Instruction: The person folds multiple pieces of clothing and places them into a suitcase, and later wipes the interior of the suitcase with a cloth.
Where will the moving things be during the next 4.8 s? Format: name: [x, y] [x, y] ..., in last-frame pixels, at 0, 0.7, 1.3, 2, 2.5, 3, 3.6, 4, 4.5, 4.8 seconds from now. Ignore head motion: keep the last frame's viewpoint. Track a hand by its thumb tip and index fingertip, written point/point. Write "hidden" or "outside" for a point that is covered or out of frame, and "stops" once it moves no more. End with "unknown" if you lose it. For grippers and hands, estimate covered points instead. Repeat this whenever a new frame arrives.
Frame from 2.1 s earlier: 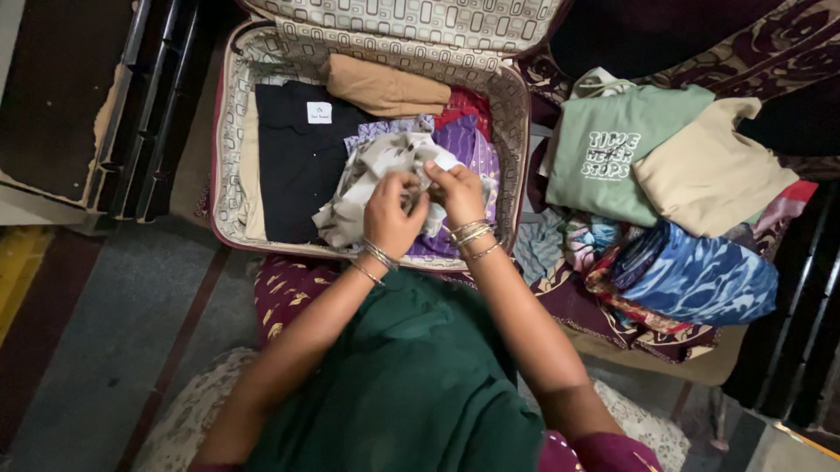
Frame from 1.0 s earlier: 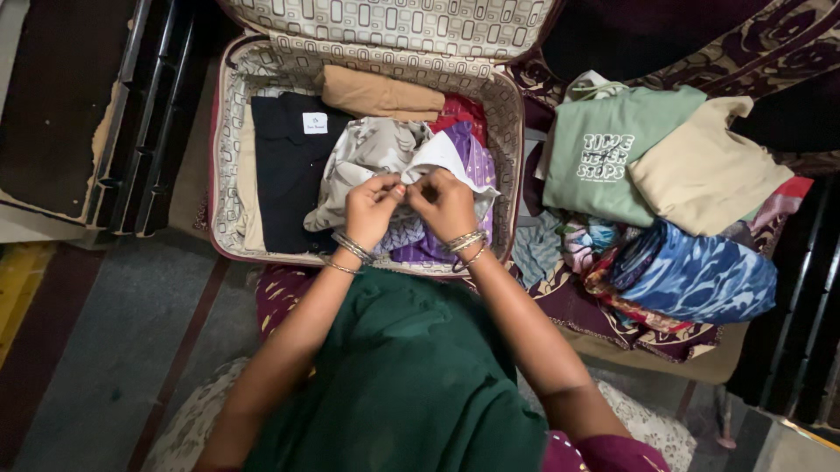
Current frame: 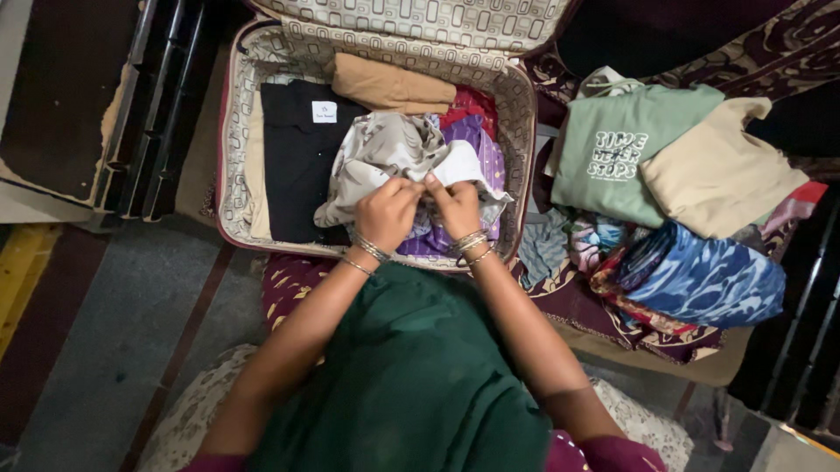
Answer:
white and grey patterned shirt: [398, 160] [397, 159] [397, 154] [400, 154] [399, 156] [401, 155] [384, 146] [407, 132] [418, 184] [416, 178]
left hand: [415, 194]/[421, 188] [424, 195]/[418, 187] [408, 186]/[408, 184] [414, 188]/[406, 187] [412, 188]/[412, 182] [410, 185]/[408, 182] [409, 183]/[403, 170] [414, 172]/[407, 153] [407, 151]/[399, 130] [404, 173]/[401, 160]
right hand: [430, 178]/[433, 204] [432, 176]/[441, 205] [421, 176]/[423, 200] [426, 189]/[425, 186] [423, 189]/[421, 189] [426, 174]/[422, 185] [434, 142]/[442, 155] [448, 132]/[452, 130] [458, 129]/[454, 127] [458, 128]/[455, 128]

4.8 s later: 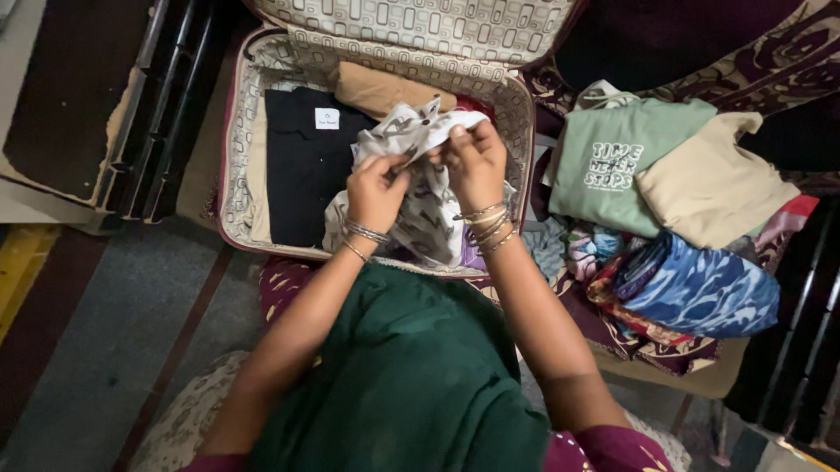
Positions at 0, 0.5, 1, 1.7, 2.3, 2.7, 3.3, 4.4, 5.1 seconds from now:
white and grey patterned shirt: [416, 180] [423, 179] [424, 160] [426, 157] [428, 143] [427, 140] [430, 142] [431, 128] [431, 135]
left hand: [404, 175]/[402, 162] [407, 172]/[408, 170] [420, 184]/[418, 177] [418, 194]/[412, 185] [400, 171]/[400, 162] [405, 179]/[404, 166] [415, 194]/[417, 187] [405, 167]/[403, 163] [421, 180]/[414, 172]
right hand: [458, 129]/[455, 130] [420, 175]/[423, 165] [434, 170]/[428, 175] [443, 152]/[441, 155] [412, 181]/[417, 168] [416, 176]/[421, 175] [423, 170]/[422, 174] [416, 175]/[422, 166] [431, 166]/[427, 165]

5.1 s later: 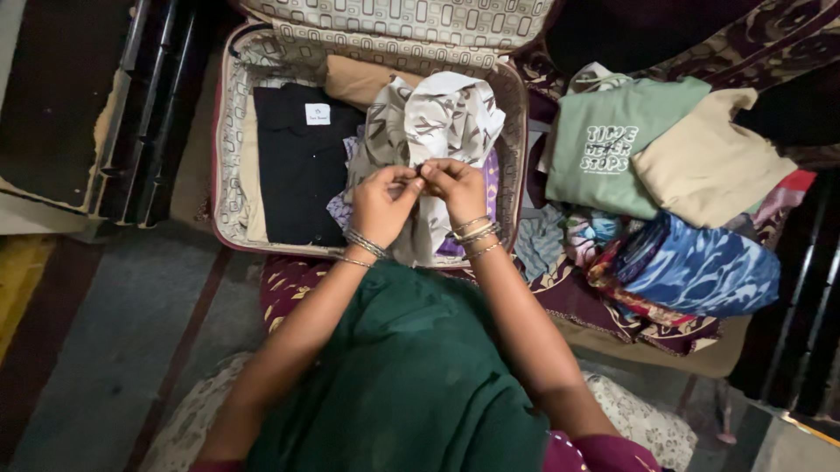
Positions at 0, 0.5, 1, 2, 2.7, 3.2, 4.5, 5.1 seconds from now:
white and grey patterned shirt: [428, 136] [425, 135] [425, 133] [416, 165] [400, 201] [451, 198] [697, 159] [697, 159]
left hand: [419, 182]/[412, 174] [410, 181]/[405, 178] [414, 193]/[412, 189] [365, 157]/[395, 160] [436, 270]/[445, 269] [478, 159]/[480, 138] [409, 258]/[405, 232] [370, 278]/[364, 266]
right hand: [429, 167]/[425, 166] [422, 172]/[423, 173] [414, 174]/[416, 183] [399, 223]/[385, 223] [455, 159]/[444, 143] [535, 282]/[513, 267] [485, 236]/[492, 203] [397, 226]/[391, 216]

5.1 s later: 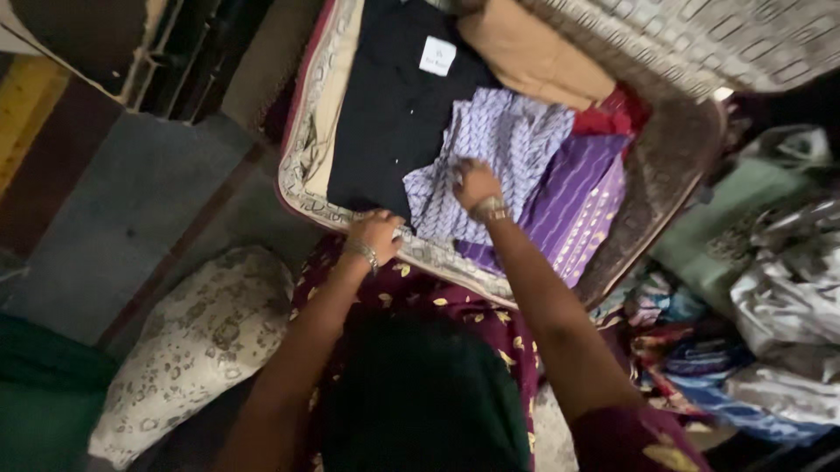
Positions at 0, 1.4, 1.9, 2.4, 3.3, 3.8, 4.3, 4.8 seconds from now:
black button-up shirt: [394, 105] [634, 182] [643, 224] [617, 240] [604, 200] [614, 211] [608, 188] [596, 164]
left hand: [401, 241]/[399, 221] [549, 255]/[541, 235] [579, 293]/[568, 257] [579, 278]/[584, 262] [578, 247]/[573, 234] [603, 282]/[606, 273] [585, 290]/[588, 285] [543, 218]/[542, 205]
right hand: [455, 184]/[453, 167] [595, 302]/[631, 302] [650, 303]/[660, 287] [622, 316]/[628, 299] [585, 255]/[579, 258] [598, 247]/[583, 245] [607, 232]/[591, 254] [677, 240]/[656, 266]

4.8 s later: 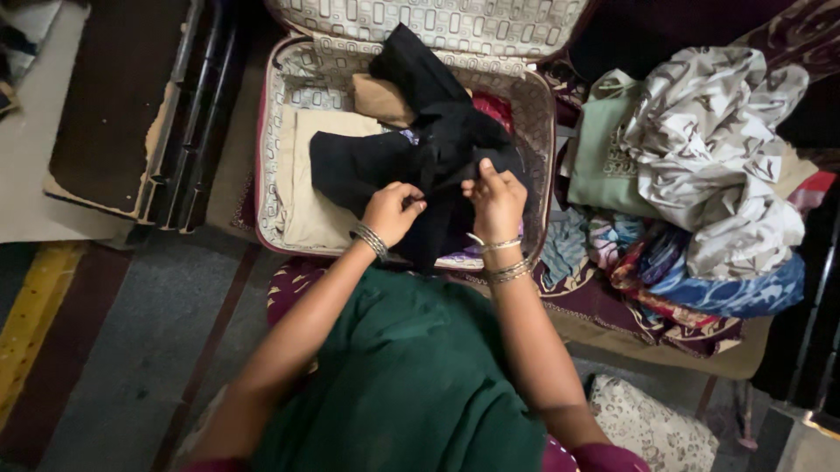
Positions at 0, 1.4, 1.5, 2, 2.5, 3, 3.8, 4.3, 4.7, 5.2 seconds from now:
black button-up shirt: [420, 151] [411, 143] [411, 141] [419, 144] [420, 147] [419, 145] [442, 140] [423, 144] stops
left hand: [421, 202]/[418, 196] [409, 184]/[408, 180] [408, 183]/[412, 178] [424, 204]/[426, 196] [431, 199]/[427, 195] [428, 200]/[423, 193] [407, 160]/[405, 161] [425, 173]/[421, 169] [427, 165]/[423, 161] [425, 179]/[430, 169]
right hand: [488, 161]/[491, 184] [413, 188]/[410, 190] [420, 184]/[417, 190] [434, 176]/[437, 193] [445, 180]/[451, 184] [450, 176]/[452, 177] [442, 157]/[461, 122] [437, 178]/[435, 175] stops

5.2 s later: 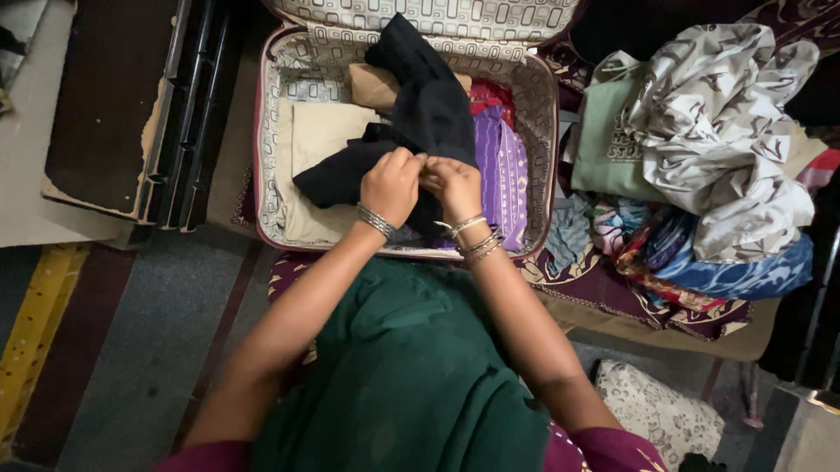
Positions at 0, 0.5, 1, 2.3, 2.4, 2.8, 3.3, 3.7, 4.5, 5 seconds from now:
black button-up shirt: [417, 131] [418, 136] [424, 145] [420, 125] [419, 122] [416, 126] [418, 153] [420, 140] [417, 128] [418, 128]
left hand: [418, 167]/[423, 156] [432, 182]/[431, 180] [396, 171]/[394, 159] [420, 156]/[416, 153] [417, 158]/[412, 156] [425, 165]/[420, 152] [378, 173]/[367, 165] [434, 184]/[429, 164] [414, 162]/[412, 163] [416, 170]/[411, 166]
right hand: [435, 162]/[428, 162] [442, 160]/[443, 168] [473, 128]/[471, 136] [423, 166]/[428, 160] [418, 171]/[425, 160] [423, 166]/[430, 158] [510, 132]/[502, 118] [490, 137]/[484, 135] [425, 164]/[428, 158] [431, 170]/[430, 167]

